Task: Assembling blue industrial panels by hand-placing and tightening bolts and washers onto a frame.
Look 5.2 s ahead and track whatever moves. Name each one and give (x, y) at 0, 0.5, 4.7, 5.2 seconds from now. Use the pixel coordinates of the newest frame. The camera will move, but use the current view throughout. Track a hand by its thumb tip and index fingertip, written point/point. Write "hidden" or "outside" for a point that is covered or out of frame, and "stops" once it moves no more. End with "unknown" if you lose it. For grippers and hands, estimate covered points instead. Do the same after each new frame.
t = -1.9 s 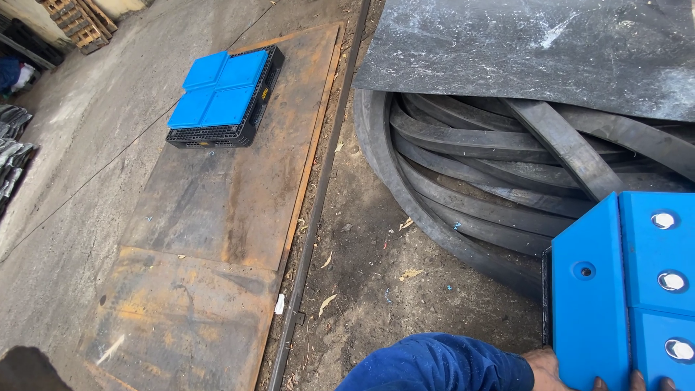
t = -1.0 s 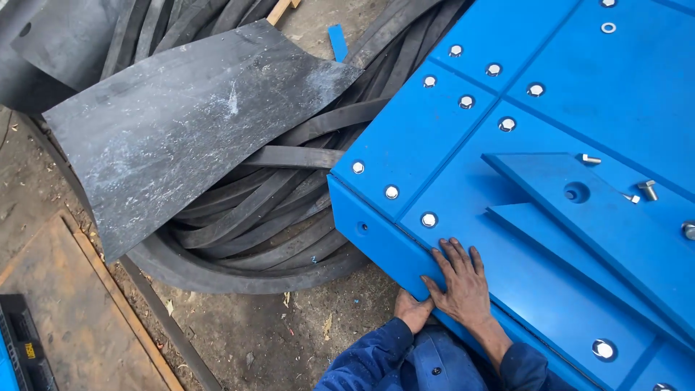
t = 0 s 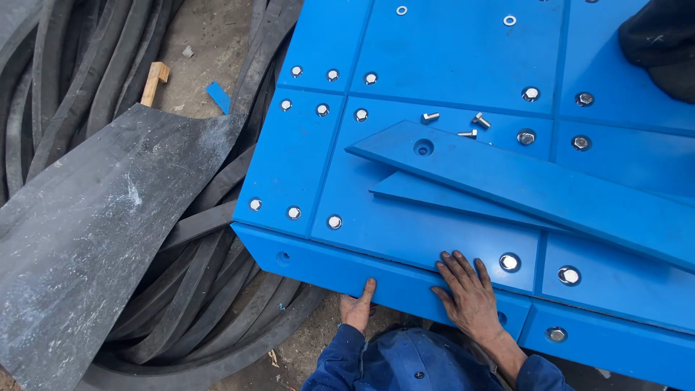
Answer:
blue edge strip with mitred end: (386, 286) (376, 281) (351, 307) (345, 301)
left hand: (374, 282)/(364, 277) (371, 282)/(357, 279) (341, 321)/(327, 325) unknown
right hand: (433, 292)/(437, 265) (457, 289)/(466, 267) unknown

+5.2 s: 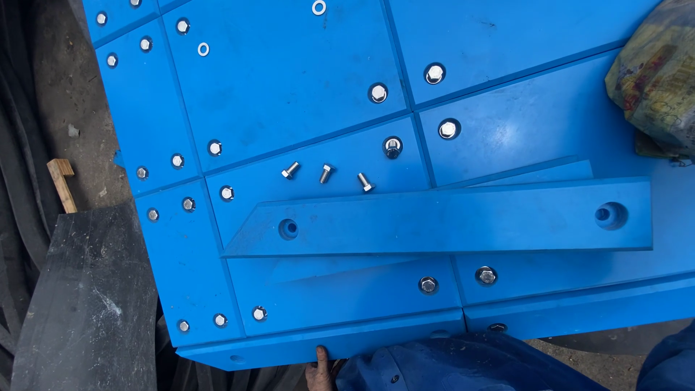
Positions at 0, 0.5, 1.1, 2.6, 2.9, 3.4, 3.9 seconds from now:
blue edge strip with mitred end: (331, 342) (323, 340) (316, 335) (329, 322) (330, 328) (336, 325) (332, 320)
flat steel washer: hidden hidden hidden (546, 234) (546, 240) (499, 324) (460, 345)

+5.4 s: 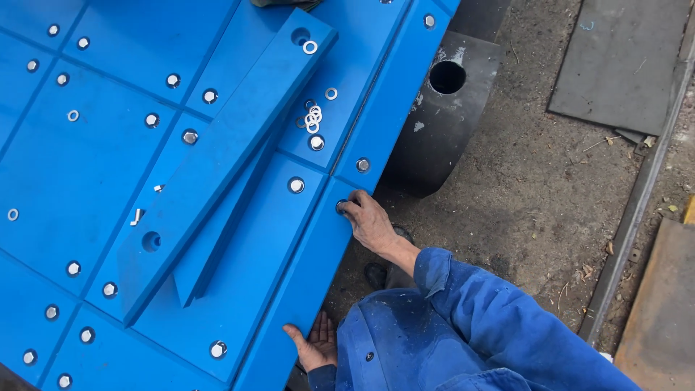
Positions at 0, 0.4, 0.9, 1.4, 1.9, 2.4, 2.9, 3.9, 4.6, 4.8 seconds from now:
blue edge strip with mitred end: (301, 293) (306, 278) (307, 284) (295, 301) (294, 303) (299, 301) (296, 301) (298, 313) (310, 313) (305, 309)
steel hex bolt: (342, 206) (347, 209) (353, 211) (343, 211) (328, 223) (331, 222) (331, 215) (326, 216) stops
flat steel washer: hidden hidden hidden hidden hidden hidden hidden (306, 132) (214, 145) hidden
left hand: (288, 325)/(301, 323) (285, 325)/(304, 318) (287, 325)/(301, 323) (288, 328)/(305, 321) (290, 327)/(309, 316) (290, 325)/(312, 315) (291, 327)/(311, 317) (291, 335)/(312, 325) (295, 339)/(321, 335) (292, 335)/(318, 332)
right hand: (346, 215)/(341, 206) (352, 221)/(344, 208) (346, 220)/(350, 210) (340, 216)/(351, 213) (339, 221)/(341, 207) (343, 219)/(346, 203) (341, 217)/(343, 204) (309, 136)/(306, 123) (208, 146)/(213, 141) (164, 158)/(146, 156)

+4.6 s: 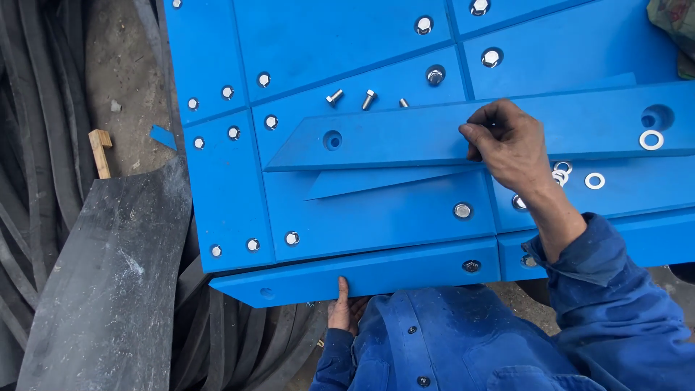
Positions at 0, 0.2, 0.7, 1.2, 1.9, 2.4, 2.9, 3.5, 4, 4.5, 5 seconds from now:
blue edge strip with mitred end: (364, 277) (365, 274) (367, 278) (347, 286) (347, 286) (347, 286) (347, 286) (347, 286) (347, 286) (337, 284) (348, 287)
steel hex bolt: (368, 99) (368, 99) (377, 70) (297, 296) (270, 316) (277, 307) (275, 313) (277, 316) (256, 302) (263, 294) (262, 294)
flat steel washer: (469, 130) hidden hidden hidden (282, 297) (282, 297) (283, 302) (275, 315) hidden hidden hidden
left hand: (340, 282)/(350, 288) (342, 279)/(352, 288) (324, 280)/(326, 281) (291, 304)/(293, 287) (279, 320)/(279, 300) (283, 313)/(286, 300) (287, 320)/(283, 311) (285, 315)/(284, 308) (267, 302)/(258, 300) (270, 298)/(260, 293) (271, 298)/(268, 291)
right hand: (465, 127)/(472, 125) (415, 83)/(405, 66) (383, 79)/(388, 63) (306, 302)/(308, 290) (283, 294)/(283, 291) (281, 295)/(284, 294) (286, 305)/(286, 304) (275, 322)/(262, 315) (284, 306)/(285, 299) (277, 297)/(280, 288) (279, 293)/(283, 286)

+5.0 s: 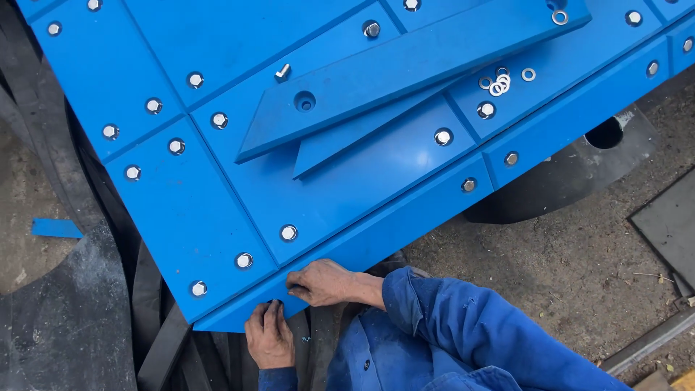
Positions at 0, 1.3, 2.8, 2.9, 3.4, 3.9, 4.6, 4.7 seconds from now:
blue edge strip with mitred end: (367, 244) (350, 254) (354, 254) (352, 254) (352, 253) (358, 251) (369, 243) (369, 242)
left hand: (282, 309)/(276, 301) (280, 329)/(218, 303) (273, 333)/(214, 298) (273, 334)/(215, 299) (272, 334)/(214, 300) (266, 332)/(183, 326) stops
right hand: (292, 294)/(291, 287) (272, 312)/(270, 303) (264, 320)/(263, 310) (263, 319)/(267, 309) (266, 315)/(272, 306) (272, 315)/(264, 307) (266, 313)/(272, 303) (265, 314)/(269, 301)

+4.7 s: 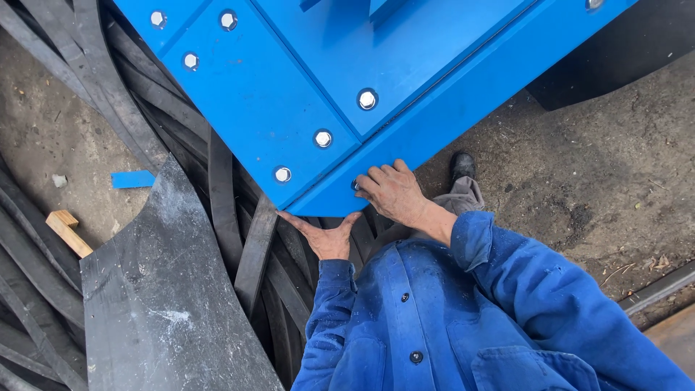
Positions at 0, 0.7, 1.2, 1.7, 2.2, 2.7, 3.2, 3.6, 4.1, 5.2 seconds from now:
blue edge strip with mitred end: (472, 96) (469, 97) (478, 93) (467, 90) (469, 91) (457, 100) (457, 100) (457, 100) (457, 100) hidden
left hand: (361, 213)/(277, 214) (360, 215)/(279, 212) (295, 202)/(264, 200) (293, 199)/(269, 193) (288, 196)/(270, 190) (335, 109)/(301, 101) outside outside outside outside
right hand: (359, 196)/(362, 182) (360, 194)/(361, 182) (392, 177)/(401, 154) (510, 86)/(512, 87) (505, 91)/(523, 93) (639, 57)/(657, 56) outside outside outside outside

